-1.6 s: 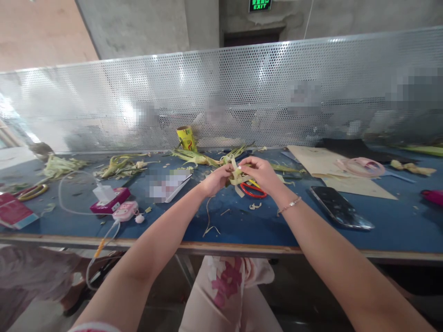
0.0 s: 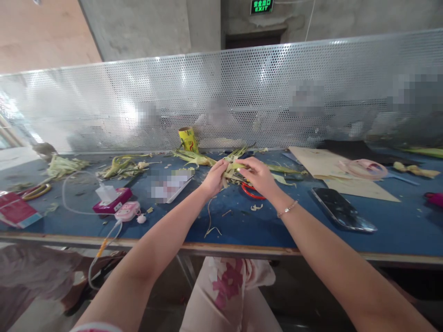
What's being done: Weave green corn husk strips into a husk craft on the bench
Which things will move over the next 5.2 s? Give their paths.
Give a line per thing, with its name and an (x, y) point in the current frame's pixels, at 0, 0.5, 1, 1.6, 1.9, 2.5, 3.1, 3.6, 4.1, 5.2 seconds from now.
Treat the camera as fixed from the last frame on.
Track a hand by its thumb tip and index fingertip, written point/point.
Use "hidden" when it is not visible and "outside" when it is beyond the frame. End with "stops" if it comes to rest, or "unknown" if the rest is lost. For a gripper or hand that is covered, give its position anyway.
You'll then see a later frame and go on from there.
green corn husk strip weaving: (232, 172) (235, 172) (236, 174) (238, 172) (237, 173) (235, 175) (239, 173) (236, 170) (243, 171) (237, 171)
right hand: (238, 168)/(234, 163) (239, 162)/(239, 172) (241, 163)/(238, 168) (246, 162)/(241, 166) (247, 164)/(242, 169) (242, 167)/(240, 172) (246, 164)/(243, 167) (251, 160)/(247, 164) (260, 156)/(256, 163) (240, 163)/(243, 172)

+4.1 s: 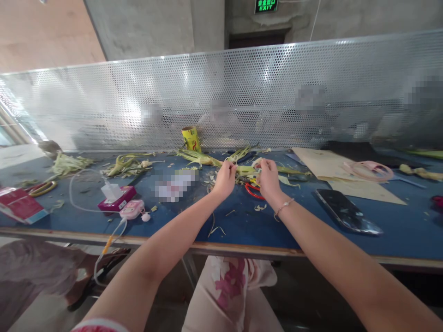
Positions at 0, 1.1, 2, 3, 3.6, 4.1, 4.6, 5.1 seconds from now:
green corn husk strip weaving: (246, 171) (240, 171) (238, 162) (244, 155) (243, 158) (243, 158) (238, 165) (235, 169)
left hand: (234, 167)/(233, 171) (239, 163)/(233, 170) (234, 163)/(229, 160) (225, 153)/(219, 167) (232, 162)/(228, 166) (232, 162)/(229, 164) (232, 163)/(231, 165) (231, 162)/(229, 168)
right hand: (264, 156)/(259, 163) (244, 163)/(247, 171) (242, 171)/(238, 173) (255, 155)/(257, 162) (252, 158)/(255, 162) (251, 159)/(254, 163) (243, 162)/(246, 168) (237, 169)/(238, 174)

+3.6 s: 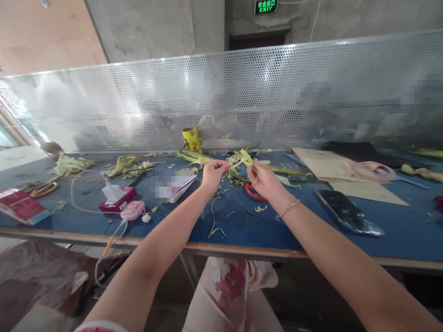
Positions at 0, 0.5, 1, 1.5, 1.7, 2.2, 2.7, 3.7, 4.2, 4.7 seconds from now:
green corn husk strip weaving: (244, 159) (243, 159) (238, 166) (235, 170) (234, 170) (234, 171) (237, 172) (242, 170) (233, 169) (235, 166)
left hand: (233, 163)/(229, 167) (232, 162)/(229, 165) (232, 164)/(232, 166) (232, 162)/(230, 169) (232, 162)/(230, 169) (228, 162)/(227, 168) (230, 162)/(229, 169) (231, 159)/(229, 165) (226, 157)/(225, 164) (232, 160)/(231, 164)
right hand: (253, 159)/(255, 163) (251, 160)/(254, 163) (243, 163)/(246, 169) (238, 169)/(238, 175) (236, 171)/(237, 176) (236, 169)/(235, 174) (243, 162)/(242, 169) (255, 158)/(251, 164) (239, 166)/(240, 176) (239, 165)/(240, 171)

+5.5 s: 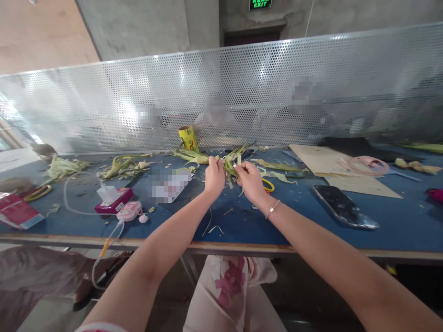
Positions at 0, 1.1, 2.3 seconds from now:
left hand: (221, 160)/(220, 165) (230, 159)/(229, 167) (223, 161)/(220, 166)

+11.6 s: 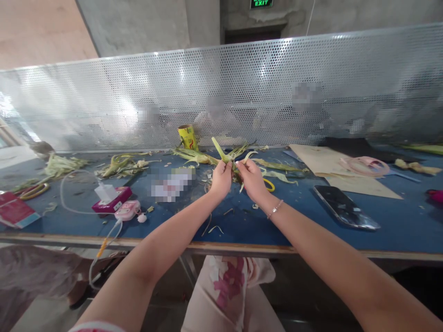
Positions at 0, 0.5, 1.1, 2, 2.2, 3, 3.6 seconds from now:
right hand: (237, 162)/(238, 168) (239, 161)/(240, 168) (240, 161)/(243, 170) (242, 160)/(245, 169) (243, 159)/(244, 169) (254, 158)/(247, 155) (250, 156)/(249, 158)

